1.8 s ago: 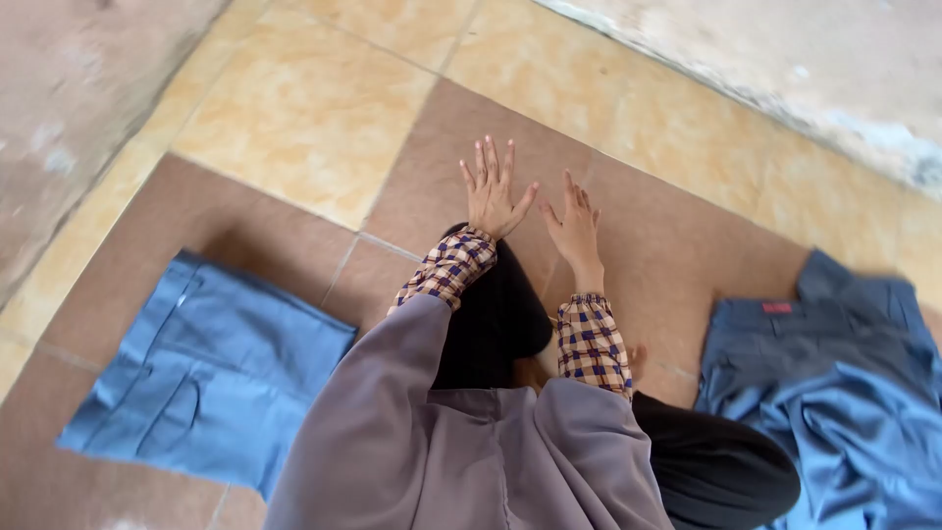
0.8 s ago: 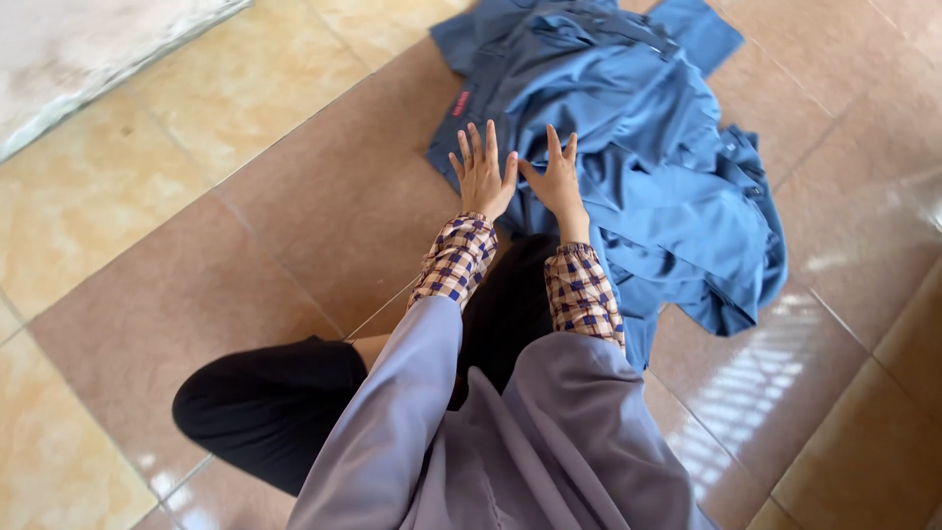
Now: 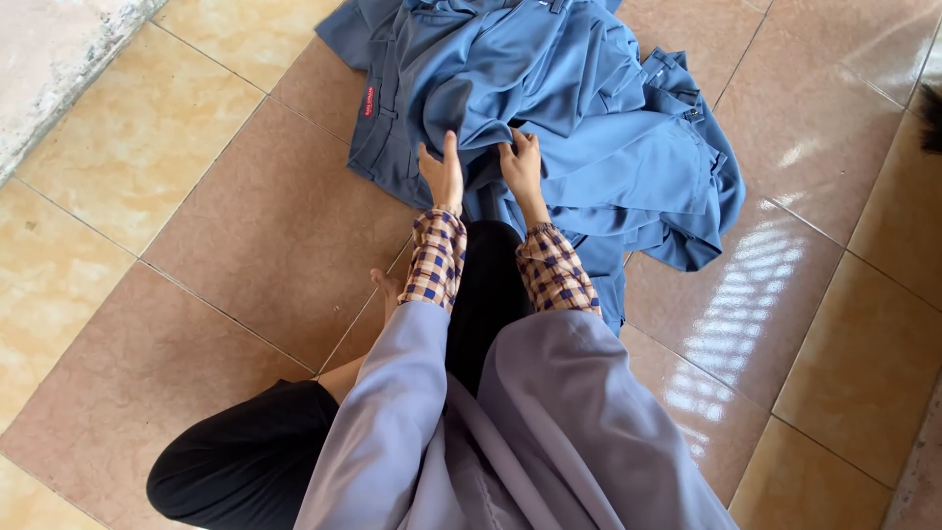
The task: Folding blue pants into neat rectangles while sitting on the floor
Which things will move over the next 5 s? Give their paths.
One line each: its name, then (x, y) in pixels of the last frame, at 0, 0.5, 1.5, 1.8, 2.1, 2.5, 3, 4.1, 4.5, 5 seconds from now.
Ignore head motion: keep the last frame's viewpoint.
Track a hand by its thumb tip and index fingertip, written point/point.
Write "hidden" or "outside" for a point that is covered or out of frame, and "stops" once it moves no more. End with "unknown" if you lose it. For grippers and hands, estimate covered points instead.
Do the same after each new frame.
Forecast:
blue pants: (508, 77) (495, 92) (310, 178) (212, 260) (249, 306) (247, 312) (287, 291) (257, 311) (257, 307) (223, 310)
left hand: (450, 133)/(421, 142) (438, 139)/(441, 160) (290, 235)/(292, 231) (258, 306)/(249, 298) (239, 317)/(256, 317) (251, 323)/(217, 380) (301, 314)/(292, 316) (297, 283)/(283, 298) (259, 311)/(236, 321) (173, 336)/(165, 340)
right hand: (500, 139)/(502, 127) (544, 149)/(533, 136) (393, 138)/(387, 128) (293, 203)/(278, 192) (317, 243)/(321, 229) (317, 300)/(292, 282) (370, 281)/(373, 279) (298, 311)/(289, 283) (292, 242)/(295, 245) (253, 222)/(267, 213)

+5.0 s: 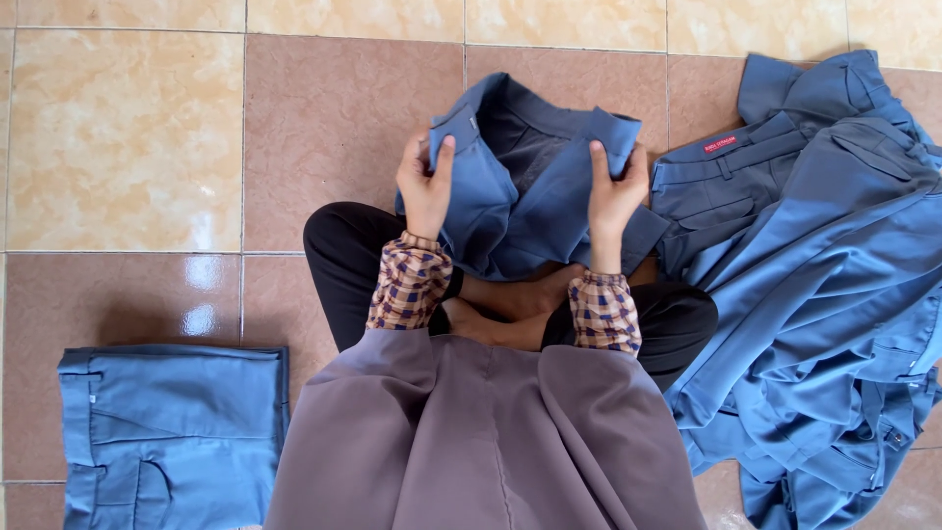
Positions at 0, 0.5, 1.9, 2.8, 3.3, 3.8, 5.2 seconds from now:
blue pants: (530, 184) (523, 185) (479, 155) (574, 58) (512, 153) (516, 151) (492, 170)
left hand: (451, 140)/(442, 134) (503, 131)/(464, 113) (369, 11)/(334, 10) (245, 25)/outside (330, 152)/(294, 180) (515, 231)/(513, 183) (391, 175)/(388, 163)
right hand: (594, 140)/(608, 146) (478, 168)/(499, 150) (491, 208)/(516, 189) (727, 123)/(760, 106) (582, 230)/(582, 225) (575, 222)/(575, 213) (692, 222)/(695, 212)

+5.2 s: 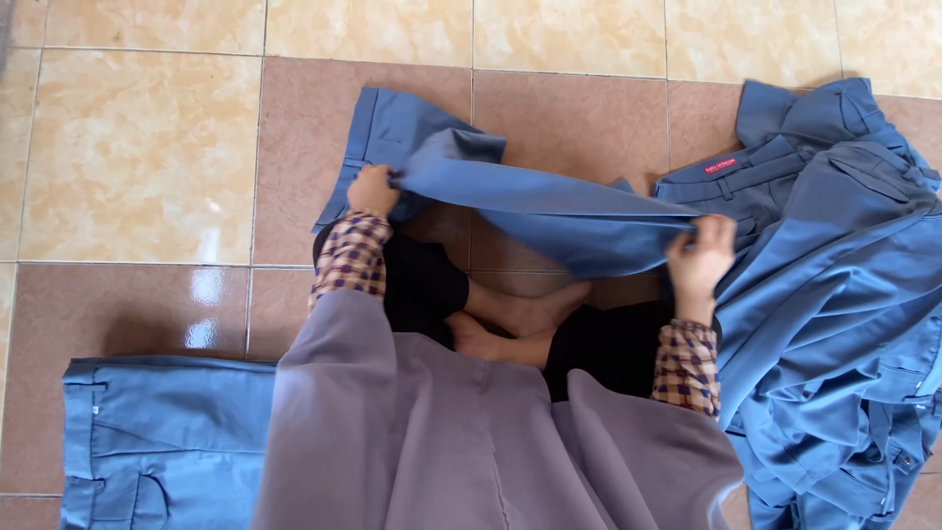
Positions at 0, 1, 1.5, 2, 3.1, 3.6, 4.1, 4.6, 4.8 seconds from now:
blue pants: (493, 184) (434, 158) (424, 155) (422, 170) (357, 164) (361, 163) (388, 159) (384, 161) (365, 159)
left hand: (393, 188)/(391, 176) (299, 161)/(292, 138) (452, 204)/(427, 145) (439, 215)/(435, 218) (395, 180)/(372, 142) (418, 203)/(382, 147) (430, 208)/(391, 156) (448, 221)/(415, 169) (405, 207)/(366, 157)
right hand: (688, 238)/(691, 228) (571, 238)/(575, 232) (568, 241)/(574, 239) (564, 253)/(569, 254) (542, 244)/(555, 231) (575, 210)/(592, 207) (628, 228)/(649, 238) (631, 238)/(641, 233) (598, 238)/(610, 230)

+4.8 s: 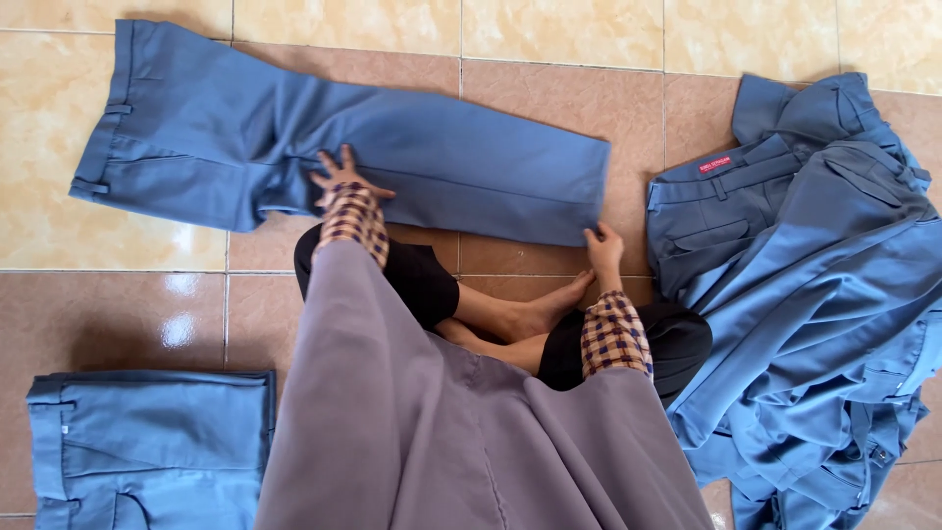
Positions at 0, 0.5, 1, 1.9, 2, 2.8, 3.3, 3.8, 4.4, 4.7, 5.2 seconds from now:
blue pants: (346, 147) (326, 148) (363, 152) (364, 157) (363, 157) (341, 155) (305, 152) (316, 149) (460, 169) (516, 177) (482, 175)
left hand: (389, 198)/(347, 145) (394, 193)/(364, 147) (413, 197)/(383, 148) (481, 190)/(475, 187) (502, 196)/(495, 198) (412, 184)/(409, 178) (307, 177)/(312, 169) (346, 185)/(324, 173) (410, 197)/(375, 165) (417, 199)/(386, 157) (422, 206)/(390, 161)
right hand: (587, 230)/(599, 222) (582, 215)/(592, 210) (632, 233)/(639, 234) (538, 219)/(548, 206) (514, 225)/(525, 218) (536, 224)/(541, 223) (479, 218)/(487, 214) (491, 207)/(499, 206) (643, 213)/(650, 212) (701, 217)/(706, 216) (575, 209)/(579, 205)

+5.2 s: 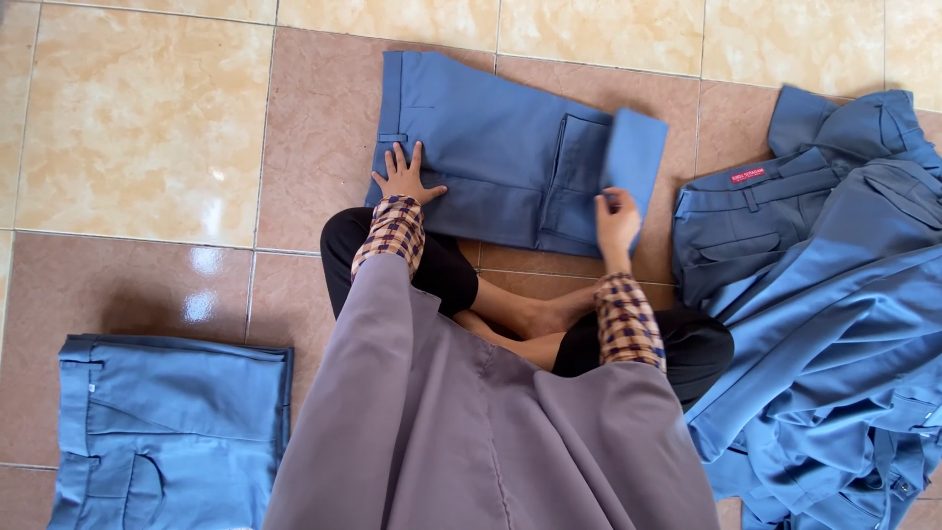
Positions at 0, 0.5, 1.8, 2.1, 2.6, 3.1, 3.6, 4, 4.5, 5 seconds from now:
blue pants: (508, 159) (501, 158) (478, 153) (464, 150) (464, 152) (510, 171) (642, 63) (540, 151) (529, 164) (526, 172)
left hand: (446, 188)/(417, 141) (447, 188)/(418, 141) (439, 156)/(437, 145) (376, 147)/(365, 131) (480, 224)/(448, 175) (493, 223)/(483, 203) (450, 159)/(468, 163) (462, 176)/(442, 172) (466, 219)/(459, 214) (454, 183)/(432, 169)
right hand: (600, 198)/(605, 194) (563, 202)/(568, 197) (544, 200)/(564, 191) (535, 197)/(552, 196) (529, 204)/(542, 201) (563, 207)/(573, 216) (614, 107)/(610, 63) (531, 228)/(511, 202) (541, 245)/(528, 222) (528, 228)/(531, 209)

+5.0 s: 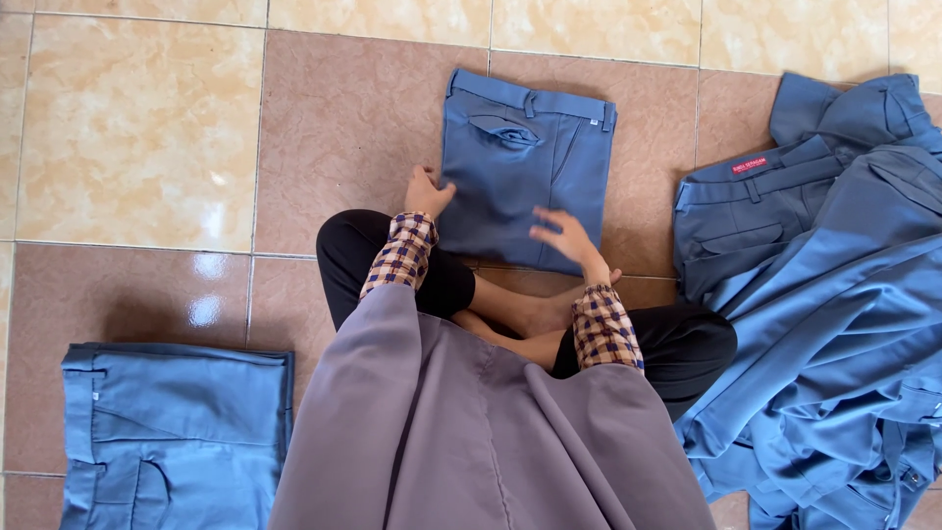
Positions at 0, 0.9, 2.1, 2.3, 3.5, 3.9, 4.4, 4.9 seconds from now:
left hand: (453, 186)/(431, 172) (497, 127)/(476, 133) (504, 165)/(501, 141) (511, 165)/(501, 143) (499, 134)/(491, 125) (498, 151)/(515, 129) (503, 158)/(504, 126) (508, 162)/(493, 127)
right hand: (528, 229)/(531, 210) (508, 223)/(554, 185) (506, 221)/(552, 185) stops

